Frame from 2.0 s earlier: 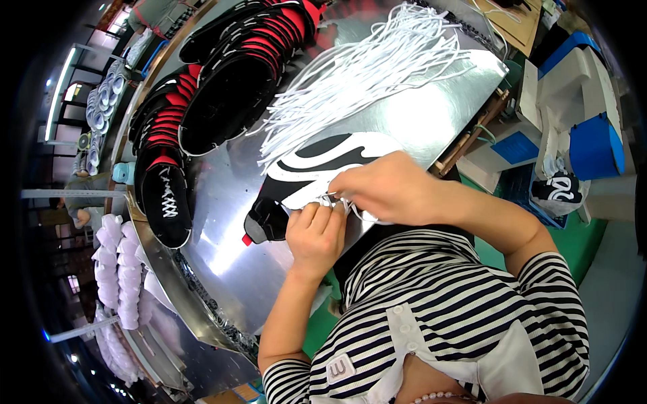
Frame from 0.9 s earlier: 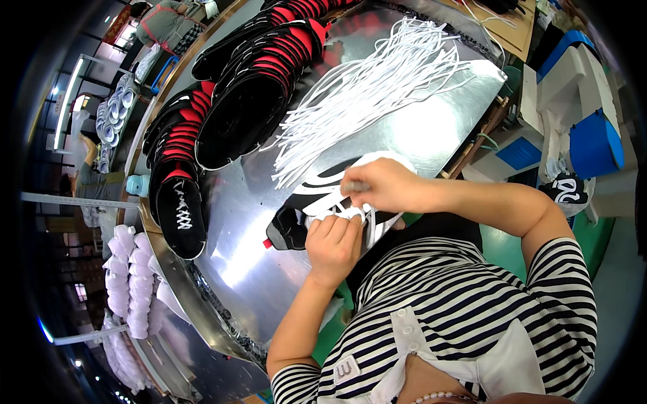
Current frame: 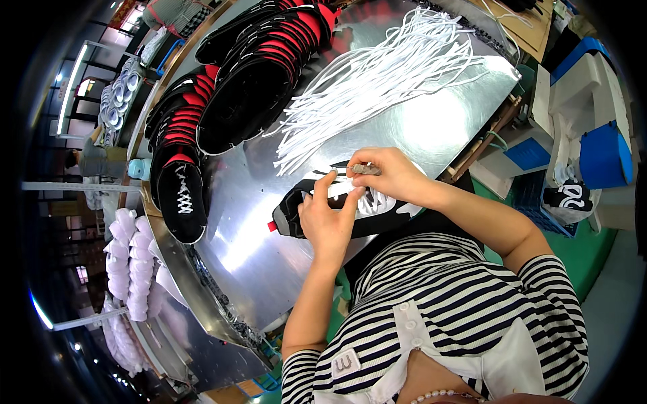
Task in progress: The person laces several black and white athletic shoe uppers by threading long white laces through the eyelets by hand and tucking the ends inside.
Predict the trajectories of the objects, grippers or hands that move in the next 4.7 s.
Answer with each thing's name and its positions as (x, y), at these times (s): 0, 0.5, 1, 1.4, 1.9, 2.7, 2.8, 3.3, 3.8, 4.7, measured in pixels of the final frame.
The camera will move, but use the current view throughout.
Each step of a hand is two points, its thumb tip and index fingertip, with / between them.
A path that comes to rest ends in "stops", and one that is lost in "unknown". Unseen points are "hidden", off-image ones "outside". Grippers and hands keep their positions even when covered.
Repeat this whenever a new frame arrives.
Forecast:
black and white shoe upper: (346, 197) (345, 196) (343, 196) (349, 197) (360, 201) (353, 194) (349, 192) (348, 192) (351, 188) (354, 186)
white shoelace: (370, 198) (371, 198) (363, 206) (369, 195) (363, 195) (366, 191) (360, 187) (353, 185) (360, 179) (361, 180)
small lacing awl: (365, 170) (372, 179) (381, 173) (387, 168) (365, 196) (389, 211) (382, 205) (377, 183) (370, 208) (373, 209)
left hand: (358, 192)/(331, 177) (358, 195)/(335, 178) (346, 202)/(332, 182) (351, 194)/(331, 172) (362, 202)/(351, 181) (349, 219)/(340, 211) (349, 216)/(339, 209) (355, 210)/(342, 204) (360, 213)/(348, 207) (360, 213)/(349, 206)
right hand: (355, 181)/(353, 172) (375, 186)/(382, 180) (361, 191)/(363, 175) (376, 171)/(378, 163) (373, 195)/(365, 190) (376, 218)/(378, 209) (365, 213)/(370, 205) (365, 194)/(366, 182) (375, 207)/(382, 207) (375, 208)/(384, 210)

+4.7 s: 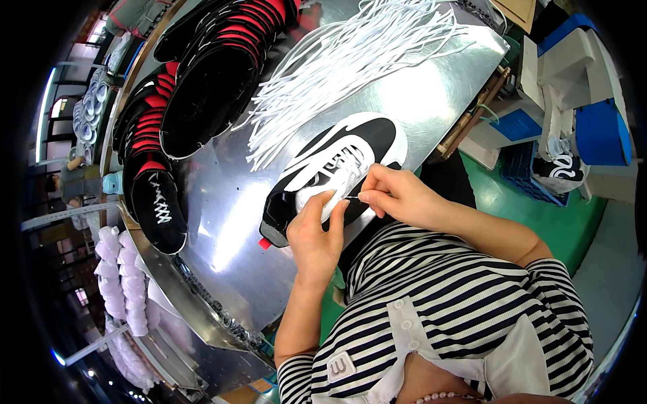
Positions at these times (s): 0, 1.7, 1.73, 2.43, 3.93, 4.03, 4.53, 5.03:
black and white shoe upper: (336, 174) (331, 200) (330, 201) (314, 196) (159, 262) (162, 258) (156, 220) (156, 220)
white shoelace: (343, 167) (349, 182) (347, 183) (335, 178) hidden (181, 271) (161, 220) (161, 220)
white shoelace: hidden hidden hidden hidden (239, 118) (213, 129) (118, 124) (188, 159)
small lacing awl: (359, 198) (373, 177) (373, 180) (372, 140) (243, 95) (215, 99) (125, 103) outside
left hand: (345, 204)/(332, 197) (347, 226)/(331, 212) (349, 225)/(332, 210) (320, 244)/(292, 240) (186, 235)/(183, 239) (181, 219)/(178, 223) (201, 174)/(170, 159) (179, 258)/(185, 237)
right hand: (362, 196)/(372, 198) (368, 192)/(358, 183) (370, 196)/(359, 186) (359, 158)/(356, 155) (238, 115)/(244, 117) (211, 119)/(217, 121) (111, 111)/(120, 138) outside

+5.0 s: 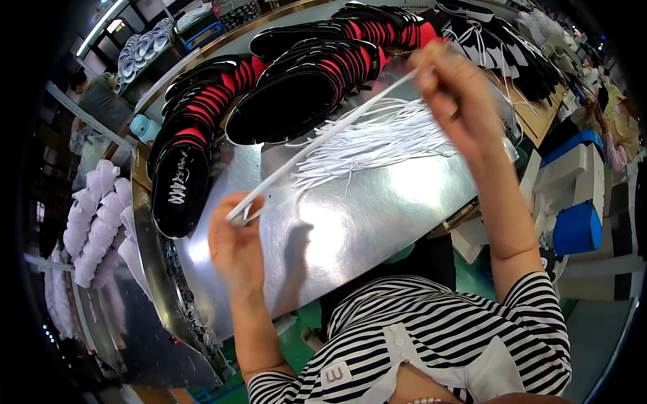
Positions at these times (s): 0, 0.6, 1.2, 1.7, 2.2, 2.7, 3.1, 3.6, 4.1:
black and white shoe upper: (281, 107) (281, 107) (281, 107) (281, 107) (255, 134) (338, 211) (321, 215) (326, 212) (325, 220)
white shoelace: (323, 139) (344, 189) (252, 112) (425, 152) (422, 177) (392, 219) (365, 237) stops
small lacing awl: (433, 63) (354, 167) (267, 88) (530, 174) (355, 150) (401, 210) (359, 200) (369, 201) (373, 210)
left hand: (222, 219)/(239, 203) (311, 334)/(308, 335) (320, 320)/(317, 309) (231, 140)/(214, 135) (199, 168)/(187, 153) (319, 227)/(313, 212) (312, 185)/(333, 204) (340, 203)/(349, 201) (342, 209)/(342, 203)
right hand: (437, 59)/(421, 68) (341, 174)/(348, 169) (246, 106)/(251, 113) (521, 184)/(517, 187) (341, 159)/(341, 161) (386, 221)/(384, 227) (346, 205)/(345, 209) (354, 207)/(355, 212) (368, 213)/(367, 208)

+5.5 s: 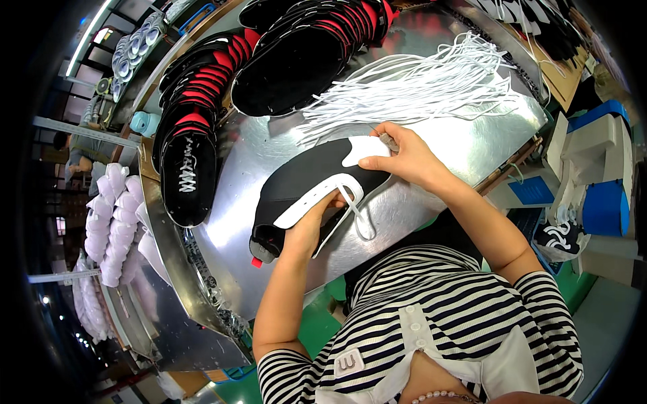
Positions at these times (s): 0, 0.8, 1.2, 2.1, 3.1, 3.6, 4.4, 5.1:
black and white shoe upper: (319, 194) (322, 173) (305, 149) (369, 184) (369, 188) (366, 184) (352, 198) (359, 176)
white shoelace: (358, 214) (365, 187) (351, 182) (402, 193) (380, 173) (411, 216) (386, 216) (316, 182)
small lacing awl: (387, 142) (383, 167) (388, 206) (396, 159) (424, 145) (437, 139) (424, 158) (439, 147)
left hand: (333, 188)/(336, 181) (342, 199)/(337, 187) (296, 194)/(286, 183) (365, 200)/(361, 184) (378, 199)/(374, 191) (375, 212)/(374, 200) (355, 186)/(354, 184) (210, 233)/(209, 229)
right hand: (362, 165)/(372, 143) (360, 179)/(366, 179) (377, 217)/(376, 210) (380, 165)/(378, 158) (390, 196)/(394, 186) (419, 161)/(422, 144) (402, 170)/(408, 155) (416, 149)/(428, 136)

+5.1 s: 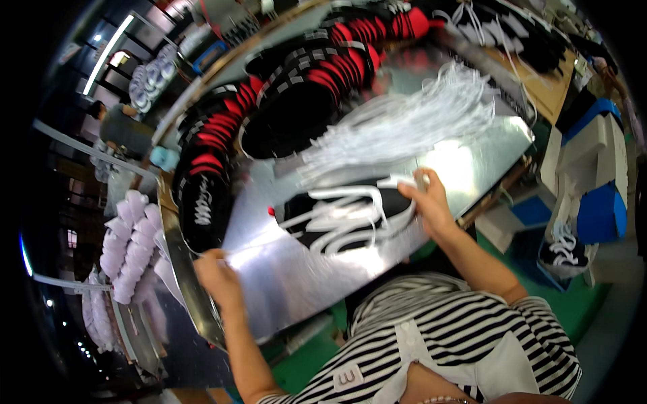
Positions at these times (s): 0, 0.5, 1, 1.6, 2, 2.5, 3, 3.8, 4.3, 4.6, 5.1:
black and white shoe upper: (346, 214) (341, 210) (339, 212) (331, 216) (340, 214) (350, 212) (341, 213) (347, 218) (348, 220) (349, 222) (356, 226)
white shoelace: (313, 220) (341, 213) (340, 202) (338, 207) (285, 226) (372, 217) (367, 209) (373, 229) (383, 235) stops
small lacing awl: (422, 182) (398, 191) (372, 200) (389, 169) (370, 175) (409, 153) (380, 186) (371, 204) hidden hidden hidden
left hand: (219, 263)/(218, 259) (315, 228)/(315, 227) (315, 209)/(319, 207) (311, 209)/(317, 206) (179, 265)/(177, 266) (334, 220)/(335, 216) (328, 228)/(321, 221) (351, 209)/(349, 215) (363, 219)/(363, 222) (356, 218)/(360, 228) (353, 231)/(353, 232)
right hand: (399, 186)/(412, 172) (388, 191)/(402, 178) (362, 214)/(365, 194) (379, 176)/(377, 168) (372, 180)/(369, 171) (397, 157)/(388, 158) (362, 197)/(361, 190) (367, 212)/(373, 199) (370, 213)/(373, 206) (376, 199)/(378, 194) (362, 191)/(365, 182)

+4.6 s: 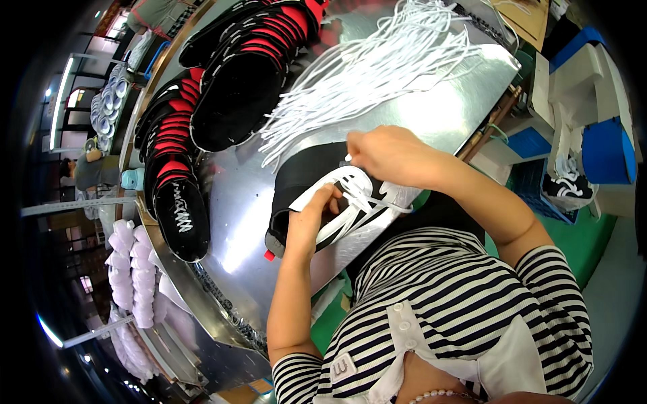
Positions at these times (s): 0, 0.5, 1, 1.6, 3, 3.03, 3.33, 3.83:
black and white shoe upper: (326, 192) (333, 195) (333, 194) (336, 186) (332, 199) (332, 199) (336, 198) (336, 207)
white shoelace: (364, 196) (362, 198) (360, 193) (355, 183) (350, 209) (350, 210) (363, 218) (374, 210)
small lacing awl: hidden hidden (346, 133) (369, 199) (358, 209) (359, 206) (357, 193) (358, 174)
left hand: (333, 185)/(340, 195) (329, 203)/(330, 203) (343, 218)/(337, 217) (346, 205)/(332, 205) (357, 222)/(349, 221) (357, 222)/(349, 221) (359, 223)/(350, 223) (350, 204)/(326, 187)
right hand: (350, 160)/(352, 154) (334, 153)/(337, 142) (342, 143)/(340, 131) (371, 205)/(373, 191) (358, 212)/(352, 203) (357, 214)/(350, 204) (348, 208)/(339, 199) (345, 190)/(344, 186)

